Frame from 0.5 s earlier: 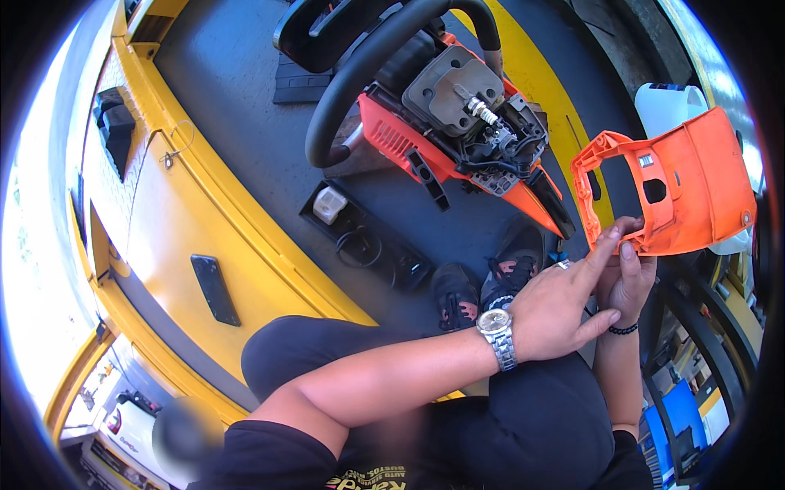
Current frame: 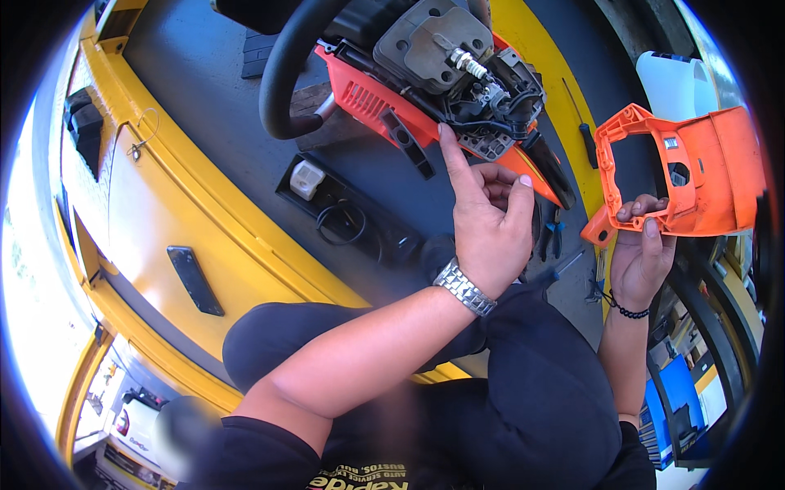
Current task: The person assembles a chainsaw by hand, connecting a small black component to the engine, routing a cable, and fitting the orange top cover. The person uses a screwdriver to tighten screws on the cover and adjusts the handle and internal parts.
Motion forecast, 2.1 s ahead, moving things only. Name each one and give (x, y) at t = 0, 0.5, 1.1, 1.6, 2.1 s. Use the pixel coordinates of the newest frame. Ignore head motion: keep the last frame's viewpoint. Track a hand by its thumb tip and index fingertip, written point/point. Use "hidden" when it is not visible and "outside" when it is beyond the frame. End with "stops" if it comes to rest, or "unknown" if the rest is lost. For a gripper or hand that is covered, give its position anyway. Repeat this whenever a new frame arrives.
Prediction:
left hand: (520, 182)/(439, 136) (506, 164)/(427, 127) (473, 153)/(436, 121) (456, 130)/(432, 122) (461, 122)/(429, 118)
right hand: (649, 224)/(656, 197) (643, 227)/(649, 199) (646, 232)/(645, 198) (661, 240)/(654, 199) (645, 242)/(644, 196)

